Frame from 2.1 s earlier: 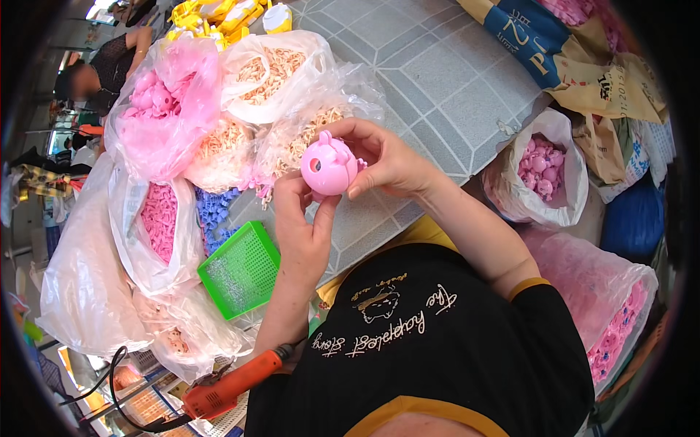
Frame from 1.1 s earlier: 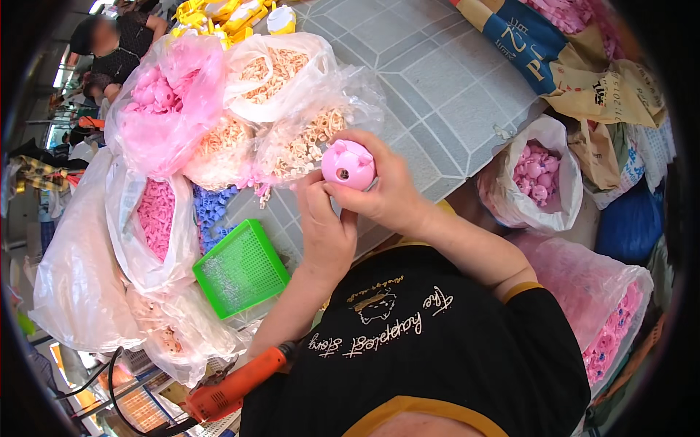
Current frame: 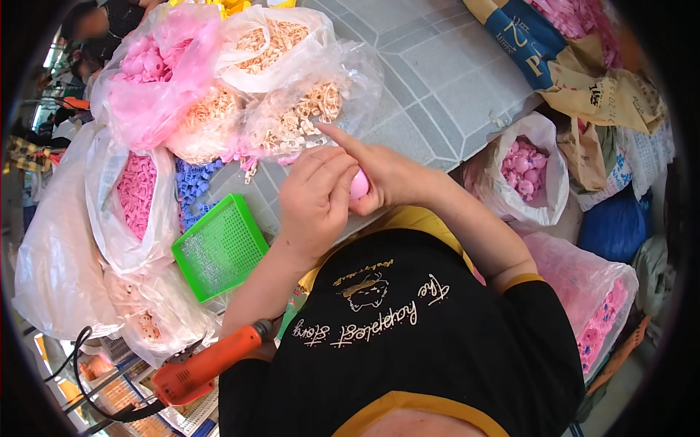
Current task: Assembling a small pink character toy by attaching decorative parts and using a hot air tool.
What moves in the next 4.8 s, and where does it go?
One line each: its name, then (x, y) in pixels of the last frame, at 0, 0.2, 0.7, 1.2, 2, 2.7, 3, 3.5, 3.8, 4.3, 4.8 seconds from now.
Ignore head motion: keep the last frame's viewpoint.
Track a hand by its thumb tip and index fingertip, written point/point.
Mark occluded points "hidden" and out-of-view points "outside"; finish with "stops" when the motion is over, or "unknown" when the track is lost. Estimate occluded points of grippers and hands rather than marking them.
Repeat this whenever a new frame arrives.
pink character toy: (358, 184) (360, 162) (361, 151) (356, 179) (356, 178) (358, 167) (355, 145) (349, 146) (345, 142) (348, 134) (324, 116)
left hand: (348, 168)/(351, 160) (337, 167)/(325, 141) (355, 184)/(340, 147) (343, 204)/(345, 173) (330, 179)/(341, 177) (347, 186)/(342, 162) (339, 177)/(339, 161) (342, 172)/(351, 156) (343, 167)/(352, 160) (356, 170)/(357, 152) (342, 161)/(318, 140)
right hand: (352, 205)/(322, 122) (351, 189)/(340, 131) (363, 162)/(352, 122) (363, 200)/(353, 163) (361, 194)/(345, 150) (364, 171)/(353, 144) (388, 96)/(361, 93) (363, 100)/(328, 116) (361, 98)/(326, 117) (365, 88)/(330, 105) (326, 148)/(315, 116)

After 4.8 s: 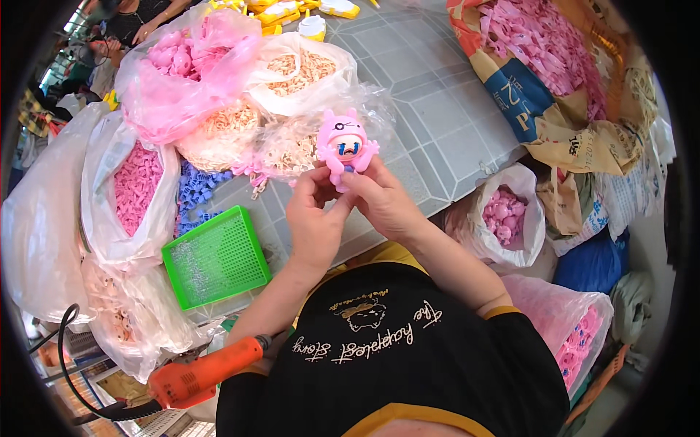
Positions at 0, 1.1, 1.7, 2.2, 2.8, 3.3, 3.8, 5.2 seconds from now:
pink character toy: (345, 149) (369, 117) (370, 114) (370, 113) (362, 131) (348, 158) (352, 165) (345, 156)
left hand: (355, 190)/(334, 169) (357, 219)/(348, 206) (358, 219)/(350, 207) (357, 220)/(350, 206) (353, 197)/(337, 177) (343, 187)/(323, 150) (360, 200)/(330, 153) (334, 292)/(326, 275)
right hand: (345, 177)/(335, 148) (368, 143)/(364, 119) (368, 138)/(362, 115) (369, 138)/(366, 113) (369, 160)/(357, 127) (359, 168)/(349, 138) (362, 166)/(355, 136) (375, 136)/(344, 143)

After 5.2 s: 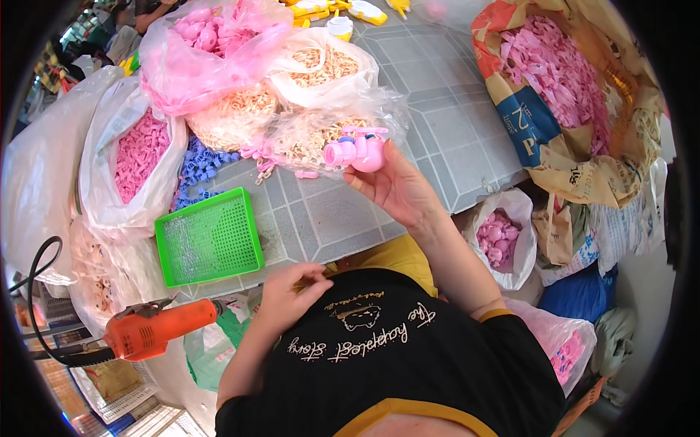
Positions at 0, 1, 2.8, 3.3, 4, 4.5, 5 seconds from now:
pink character toy: (357, 152) (285, 226) (279, 211) stops
orange electric screwdriver: (156, 329) (114, 244) (143, 240) (166, 256) (178, 228) (143, 238) (146, 240)
left hand: (325, 287)/(320, 269) (140, 246)/(124, 219) (186, 213)/(170, 198) (226, 234)/(204, 213) (241, 220)/(228, 201) (182, 216)/(168, 207) (184, 216)/(169, 207)
right hand: (389, 136)/(356, 140) (299, 234)/(270, 213) (279, 226)/(268, 196) (280, 228)/(268, 197) (276, 228)/(265, 198) (287, 227)/(264, 202) (286, 225)/(264, 199)

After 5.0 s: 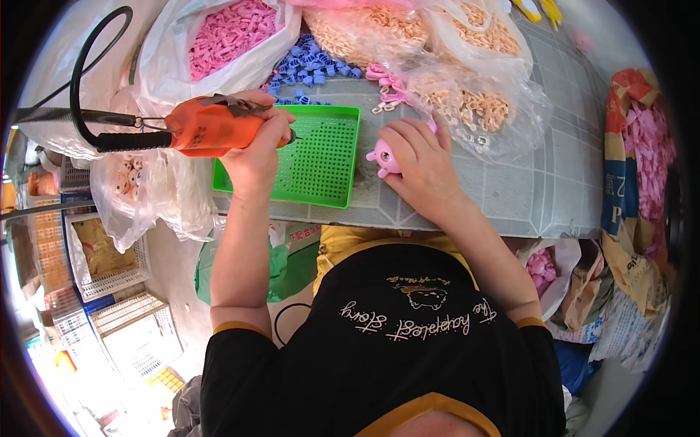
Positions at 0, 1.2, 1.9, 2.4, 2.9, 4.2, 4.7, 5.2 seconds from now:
pink character toy: (392, 154) (390, 154) (401, 145) (382, 139) (380, 141) (378, 142) (376, 152) (374, 153)
orange electric screwdriver: (218, 127) (298, 114) (208, 133) (209, 131) (212, 131) (303, 125) (239, 94) (254, 89)
left hand: (278, 114)/(264, 96) (368, 140)/(365, 116) (274, 118)/(260, 100) (275, 115)/(260, 99) (275, 116)/(260, 99) (355, 134)/(349, 105) (297, 101)/(285, 72) (303, 95)/(296, 74)
right hand: (388, 170)/(383, 133) (386, 174)/(383, 133) (390, 156)/(417, 113) (387, 158)/(389, 120) (385, 158)/(387, 131) (383, 154)/(383, 132) (380, 164)/(379, 140) (382, 167)/(377, 140)

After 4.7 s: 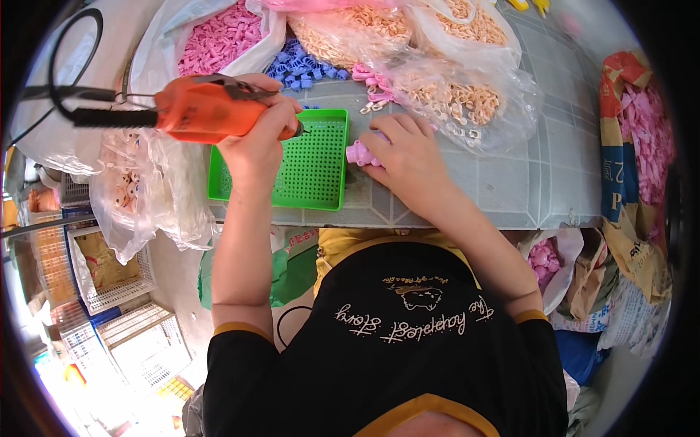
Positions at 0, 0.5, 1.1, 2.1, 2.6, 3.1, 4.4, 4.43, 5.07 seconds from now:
pink character toy: (365, 153) (364, 154) (361, 154) (379, 148) (452, 165) (486, 159) (490, 176) (497, 184) hidden
orange electric screwdriver: (213, 109) (230, 104) (224, 134) (199, 140) (184, 172) stops
left hand: (281, 108)/(267, 80) (288, 101)/(279, 81) (315, 125)/(295, 94) (253, 138)/(216, 103) (414, 170)/(413, 153) (457, 167)/(469, 164) (473, 213)/(476, 183) (474, 217)/(478, 183) (451, 226)/(458, 219)
right hand: (371, 164)/(368, 140) (372, 167)/(365, 140) (372, 165)/(367, 144) (391, 169)/(393, 124) (469, 198)/(458, 123) (522, 139)/(482, 123) (540, 177)/(508, 148) (543, 185)/(515, 154) (549, 281)/(549, 268)

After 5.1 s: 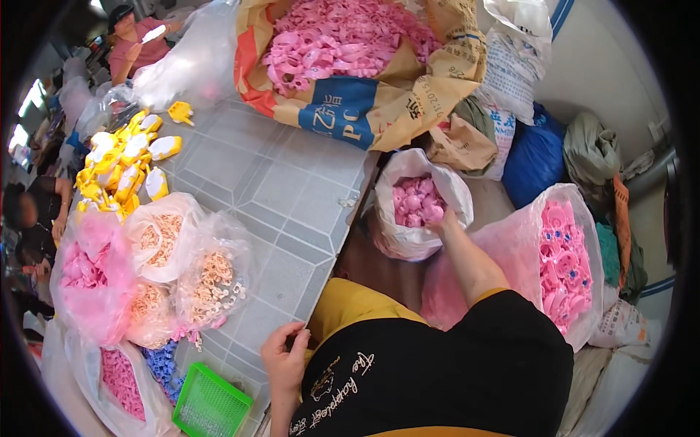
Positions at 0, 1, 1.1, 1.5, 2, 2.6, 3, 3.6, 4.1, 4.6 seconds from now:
hollow pink toy front shell: hidden hidden (332, 61) (234, 256) (205, 289) (212, 279) (205, 290) (201, 294) (206, 246) (203, 260)
small blue plastic button: hidden hidden hidden hidden hidden hidden (166, 335) (212, 310) (214, 259) (214, 274)
left hand: (303, 333)/(300, 324) (243, 352)/(237, 344) (208, 349)/(204, 342) (197, 345)/(195, 340) (178, 339)/(176, 334) (159, 350)/(156, 345) (173, 338)/(167, 330) (208, 313)/(197, 305) (135, 313)/(127, 309) (150, 295)/(145, 285)
right hand: (439, 199)/(427, 195) (329, 56)/(334, 46) (340, 54)/(328, 52) (234, 223)/(216, 240) (208, 275)/(191, 272) (215, 268)/(200, 267) (210, 281)/(193, 272) (213, 307)/(186, 276) (214, 245)/(201, 237) (212, 258)/(197, 242)

